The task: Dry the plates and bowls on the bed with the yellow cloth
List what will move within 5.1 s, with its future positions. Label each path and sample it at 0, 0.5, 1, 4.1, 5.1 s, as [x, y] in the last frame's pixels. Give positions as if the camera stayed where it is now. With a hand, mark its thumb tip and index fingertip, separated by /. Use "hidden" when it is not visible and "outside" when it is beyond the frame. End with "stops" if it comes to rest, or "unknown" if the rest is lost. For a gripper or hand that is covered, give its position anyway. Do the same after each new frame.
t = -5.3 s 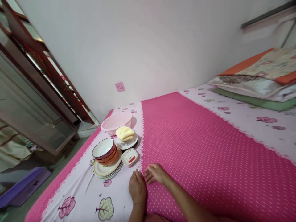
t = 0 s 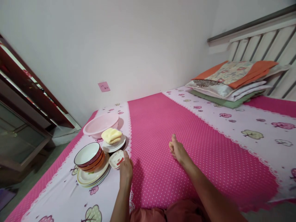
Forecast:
left hand: [125, 150]/[130, 166] [135, 157]/[138, 167] [136, 157]/[138, 168] [98, 204]/[100, 197] [81, 159]/[82, 160]
right hand: [173, 134]/[174, 150] [163, 150]/[165, 155] [163, 152]/[165, 155] [145, 201]/[151, 204] [143, 196]/[145, 200]

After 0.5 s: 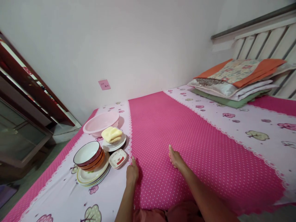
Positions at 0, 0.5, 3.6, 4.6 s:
left hand: [136, 157]/[138, 167] [137, 157]/[138, 167] [98, 204]/[100, 197] [81, 158]/[81, 159]
right hand: [164, 150]/[166, 155] [164, 152]/[166, 155] [146, 202]/[151, 205] [143, 197]/[145, 200]

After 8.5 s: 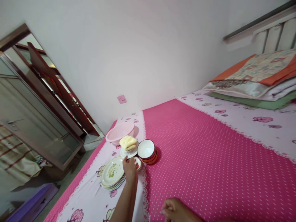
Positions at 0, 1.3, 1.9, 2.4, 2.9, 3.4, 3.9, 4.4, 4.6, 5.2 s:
yellow cloth: [128, 143] [155, 174] [142, 172] [148, 138] [147, 149] [145, 152] [142, 155] [145, 159] [153, 149] [150, 157]
left hand: [132, 154]/[130, 154] [140, 159]/[149, 167] [141, 163]/[146, 161] [136, 159]/[136, 158] [136, 159]/[137, 157] [136, 159]/[137, 157] [138, 153]/[139, 145] [141, 157]/[143, 149] [138, 157]/[141, 151] [144, 160]/[145, 147]

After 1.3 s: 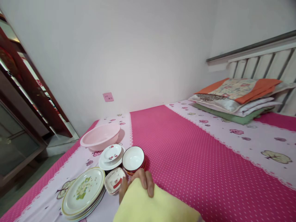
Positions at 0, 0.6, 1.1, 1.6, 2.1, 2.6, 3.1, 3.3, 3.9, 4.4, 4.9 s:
red floral bowl: [134, 159] [134, 159] [134, 159] [134, 159] [130, 161] [131, 159] [138, 163] [138, 166] [140, 163] [140, 164] [134, 169]
yellow cloth: [153, 205] [137, 200] [143, 145] [137, 159] [135, 163] [137, 169] [139, 176] [151, 161] [146, 172] [139, 177] [151, 177]
left hand: [129, 177]/[141, 189] [128, 181]/[135, 177] [119, 172]/[120, 170] [120, 172]/[121, 169] [119, 171]/[121, 169] [126, 166]/[125, 154] [127, 171]/[131, 159] [124, 171]/[128, 161] [133, 176]/[133, 156] [127, 170]/[133, 159] [128, 174]/[130, 160]

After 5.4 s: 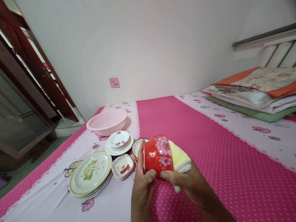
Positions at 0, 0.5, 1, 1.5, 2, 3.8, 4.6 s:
yellow cloth: [179, 159] [176, 162] [168, 168] [168, 169] [177, 159] [157, 162] [186, 170]
left hand: [152, 169]/[144, 143] [152, 166]/[149, 144] [144, 154]/[151, 147] [144, 155]/[150, 147] [147, 159]/[149, 146] unknown
right hand: [159, 173]/[156, 156] [158, 176]/[157, 154] [159, 178]/[157, 164] [158, 184]/[156, 165] [160, 178]/[157, 161] [157, 176]/[153, 153] [185, 155]/[167, 144]

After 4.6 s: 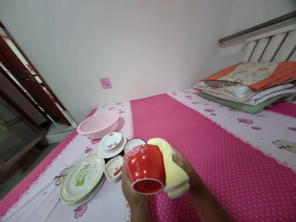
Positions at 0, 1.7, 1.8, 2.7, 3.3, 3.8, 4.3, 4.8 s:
red floral bowl: hidden [144, 166] [152, 166] [137, 164] [127, 163] [136, 149] [136, 149] [144, 150]
yellow cloth: [172, 168] hidden hidden [148, 173] [153, 164] [161, 156] [165, 152] [173, 150]

